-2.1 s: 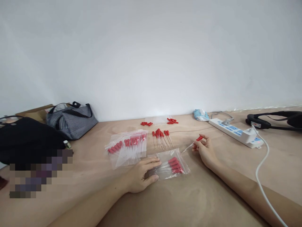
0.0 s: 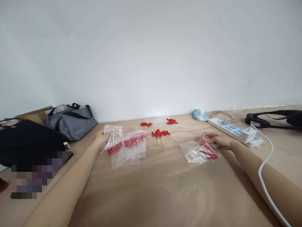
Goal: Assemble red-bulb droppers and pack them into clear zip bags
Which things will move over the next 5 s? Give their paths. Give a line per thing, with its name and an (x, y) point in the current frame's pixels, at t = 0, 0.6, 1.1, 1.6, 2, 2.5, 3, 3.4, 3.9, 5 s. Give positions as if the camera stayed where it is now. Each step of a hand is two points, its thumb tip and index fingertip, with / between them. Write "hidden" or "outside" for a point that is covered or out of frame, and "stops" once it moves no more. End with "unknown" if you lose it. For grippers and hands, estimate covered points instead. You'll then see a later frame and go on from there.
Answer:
clear zip bag: (199, 152) (192, 137) (180, 140) stops
clear zip bag: (112, 135) (156, 164) (158, 167) (154, 167) (153, 166) (152, 165) (154, 165) (155, 163) (161, 163) (160, 163)
red-bulb dropper: (172, 137) (172, 137) (172, 137) (169, 136) (175, 142) (178, 151) (177, 153) (168, 164) (171, 164) (165, 168)
left hand: (110, 133)/(109, 134) (153, 170)/(156, 173) (157, 183)/(164, 172) (156, 183)/(162, 174) (157, 181)/(162, 172) (159, 179)/(164, 167) (160, 178)/(163, 163) (166, 175)/(167, 160) (153, 178)/(158, 165) (154, 178)/(160, 167)
right hand: (204, 143)/(204, 141) (202, 137)/(204, 138) (181, 136)/(181, 137) (165, 137)/(165, 133) (174, 136)/(178, 126) (177, 147)/(182, 141) (179, 149)/(181, 146) (171, 162)/(175, 161) (177, 165)/(178, 161) (172, 165)/(173, 166)

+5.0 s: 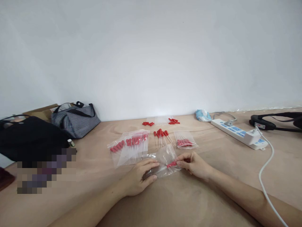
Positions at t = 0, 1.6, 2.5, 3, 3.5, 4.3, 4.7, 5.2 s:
red-bulb dropper: (169, 138) (170, 135) (174, 157) (165, 165) (165, 165) (165, 165) hidden hidden
red-bulb dropper: hidden hidden (169, 137) (169, 137) (176, 141) (190, 147) (173, 156) (167, 164)
left hand: (156, 177)/(162, 166) (155, 174)/(162, 171) (154, 176)/(160, 161) (155, 176)/(163, 166) (155, 176)/(163, 166) (154, 176)/(160, 162) stops
right hand: (174, 165)/(175, 166) (169, 131)/(169, 128) (178, 155)/(179, 154) (177, 149)/(177, 154) unknown

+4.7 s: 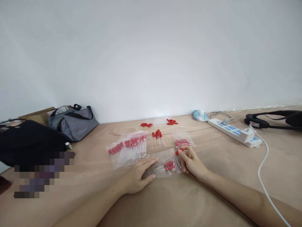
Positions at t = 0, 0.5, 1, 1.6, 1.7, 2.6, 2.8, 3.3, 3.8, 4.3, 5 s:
red-bulb dropper: (171, 156) (166, 165) hidden hidden hidden hidden hidden hidden hidden hidden hidden
red-bulb dropper: hidden hidden (164, 137) (175, 140) (180, 142) (169, 158) (165, 161) hidden hidden hidden hidden
red-bulb dropper: hidden hidden hidden (166, 141) (166, 141) (166, 141) (166, 141) (167, 141) (176, 140) (183, 147) (166, 156)
left hand: (154, 176)/(160, 159) (154, 177)/(159, 160) (154, 177)/(159, 165) (154, 176)/(159, 164) (154, 177)/(159, 164) (154, 177)/(160, 162) (154, 176)/(159, 162) (153, 177)/(161, 165) stops
right hand: (178, 149)/(180, 151) (173, 157)/(176, 160) (163, 140)/(163, 136) (174, 138)/(174, 130) (178, 140)/(178, 129) (172, 157)/(175, 156) (170, 157)/(173, 163) (170, 141)/(168, 139) (183, 141)/(181, 143) (187, 148)/(184, 150) (169, 153)/(171, 152)

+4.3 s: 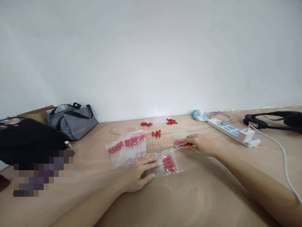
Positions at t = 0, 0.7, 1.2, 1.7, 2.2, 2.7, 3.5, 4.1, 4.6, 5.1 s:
clear zip bag: (163, 163) (162, 162) (163, 163) (166, 164) (175, 138) (173, 138) (171, 140) stops
clear zip bag: hidden hidden hidden hidden (111, 134) (116, 132) (158, 166) (156, 164) stops
red-bulb dropper: (183, 146) (165, 155) (162, 157) hidden hidden hidden hidden hidden hidden hidden
red-bulb dropper: hidden hidden hidden hidden hidden hidden (162, 136) (169, 132) (178, 148) (169, 157)
left hand: (153, 176)/(161, 165) (153, 176)/(161, 165) (152, 176)/(160, 163) (153, 176)/(161, 167) (122, 136)/(121, 135) (123, 129)/(120, 128) (159, 191)/(167, 173) (162, 193)/(167, 172) (162, 191)/(167, 170) (163, 190)/(170, 173)
right hand: (186, 148)/(183, 149) (168, 152)/(170, 152) (168, 151)/(169, 156) (169, 153)/(174, 155) (181, 134)/(185, 135) (181, 140)/(181, 139) (160, 131)/(162, 132) (171, 123)/(172, 124) (182, 137)/(184, 138) (175, 150)/(178, 149)

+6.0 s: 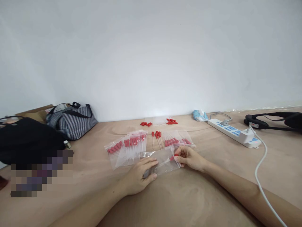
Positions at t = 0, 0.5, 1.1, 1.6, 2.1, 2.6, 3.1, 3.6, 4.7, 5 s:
red-bulb dropper: (167, 161) (167, 168) (162, 170) (162, 170) (162, 170) (162, 170) (162, 170) (162, 170) hidden hidden
red-bulb dropper: hidden hidden hidden (161, 136) (172, 139) (186, 143) (172, 154) (162, 166) hidden hidden
red-bulb dropper: hidden hidden hidden hidden hidden (162, 139) (162, 139) (162, 139) (176, 138) (179, 138)
left hand: (155, 176)/(159, 164) (156, 174)/(161, 167) (157, 176)/(159, 170) (154, 176)/(163, 170) (154, 175)/(161, 170) (155, 175)/(161, 169) (155, 176)/(159, 162) (155, 176)/(160, 163) stops
right hand: (175, 159)/(177, 157) (177, 170)/(174, 166) (178, 162)/(179, 163) (159, 136)/(161, 135) unknown

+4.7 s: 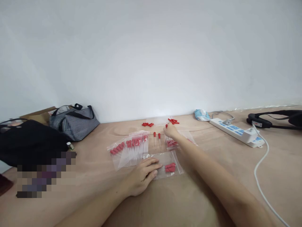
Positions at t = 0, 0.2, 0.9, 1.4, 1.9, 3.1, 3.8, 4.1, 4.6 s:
red-bulb dropper: (178, 139) (181, 139) (172, 156) (165, 162) (164, 162) hidden hidden hidden hidden
red-bulb dropper: (159, 141) (159, 141) (159, 141) (159, 141) (159, 141) (176, 136) (175, 155) (169, 160) hidden
left hand: (156, 173)/(163, 167) (156, 174)/(163, 166) (157, 175)/(163, 161) (157, 175)/(163, 160) (157, 175)/(162, 162) (155, 177)/(159, 160) (155, 177)/(159, 157) (156, 177)/(159, 157) (158, 179)/(164, 167)

